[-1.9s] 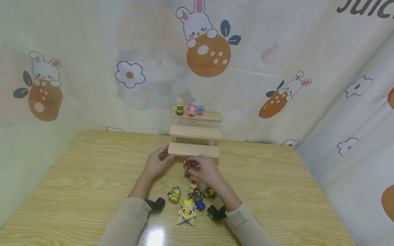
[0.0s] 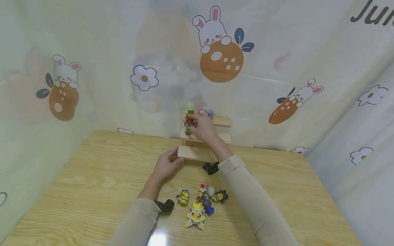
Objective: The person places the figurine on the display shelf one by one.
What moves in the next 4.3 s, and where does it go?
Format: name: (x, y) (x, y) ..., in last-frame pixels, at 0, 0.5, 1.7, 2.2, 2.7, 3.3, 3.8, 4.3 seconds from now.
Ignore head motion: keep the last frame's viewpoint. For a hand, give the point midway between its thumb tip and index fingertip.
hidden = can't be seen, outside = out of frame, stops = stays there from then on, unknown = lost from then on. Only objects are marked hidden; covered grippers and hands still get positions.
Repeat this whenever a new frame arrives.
small round white figurine: (211, 191) (211, 191) (211, 191) (211, 191) (211, 191) (210, 186) (210, 178) (211, 176)
right hand: (195, 122) (195, 121) (208, 138) (216, 160) (215, 181) (214, 186) (214, 178) (216, 175)

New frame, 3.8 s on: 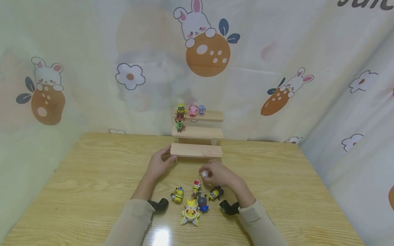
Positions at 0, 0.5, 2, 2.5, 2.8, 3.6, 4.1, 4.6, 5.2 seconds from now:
small round white figurine: (204, 174) (205, 172) (205, 171) (207, 170) (207, 168) (208, 162) (215, 151) (217, 116) (215, 112)
right hand: (208, 174) (210, 171) (208, 170) (209, 170) (210, 169) (213, 160) (217, 148) (219, 114) (218, 110)

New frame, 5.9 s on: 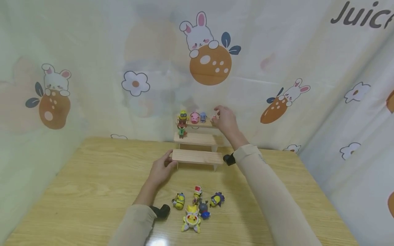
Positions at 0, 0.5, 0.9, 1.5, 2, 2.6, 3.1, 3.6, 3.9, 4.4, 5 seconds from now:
tan figurine with red and white hat: (197, 194) (197, 194) (197, 194) (197, 196) (195, 198) (198, 190) (200, 185) (199, 180) (201, 161) (193, 134) (194, 133)
right hand: (220, 114) (211, 142) (198, 183) (200, 197) (200, 198) (201, 182) (202, 176) (204, 172) (205, 154) (202, 128) (202, 128)

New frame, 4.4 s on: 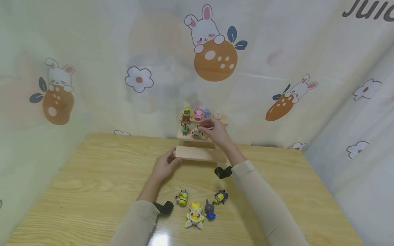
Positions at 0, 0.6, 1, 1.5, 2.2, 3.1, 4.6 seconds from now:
minion figurine in dark cape: (220, 197) (220, 197) (220, 197) (220, 197) (220, 197) (219, 190) (219, 186)
right hand: (206, 126) (205, 125) (203, 127) (206, 126) (223, 187) (222, 191) (222, 184)

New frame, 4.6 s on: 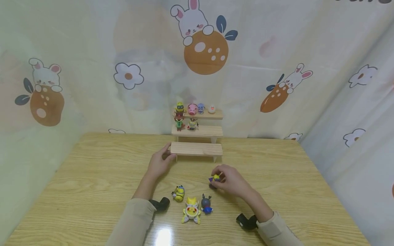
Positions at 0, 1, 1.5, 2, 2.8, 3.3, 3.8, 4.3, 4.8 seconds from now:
minion figurine in dark cape: (215, 180) (211, 136) (206, 124) stops
right hand: (218, 179) (215, 133) (210, 122) (208, 121) (208, 121) (208, 121) (208, 122) (209, 121) (211, 141)

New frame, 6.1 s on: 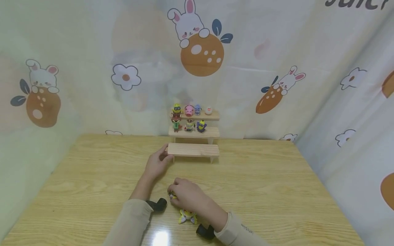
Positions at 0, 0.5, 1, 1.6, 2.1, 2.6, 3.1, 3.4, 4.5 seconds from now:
yellow minion figurine with blue trim: (174, 196) (174, 194) (180, 187) (193, 171) (192, 169) (196, 171) (198, 171) (196, 174) (198, 176)
right hand: (177, 194) (179, 192) (186, 185) (190, 167) (194, 167) (197, 167) (198, 171) (201, 172) (205, 170)

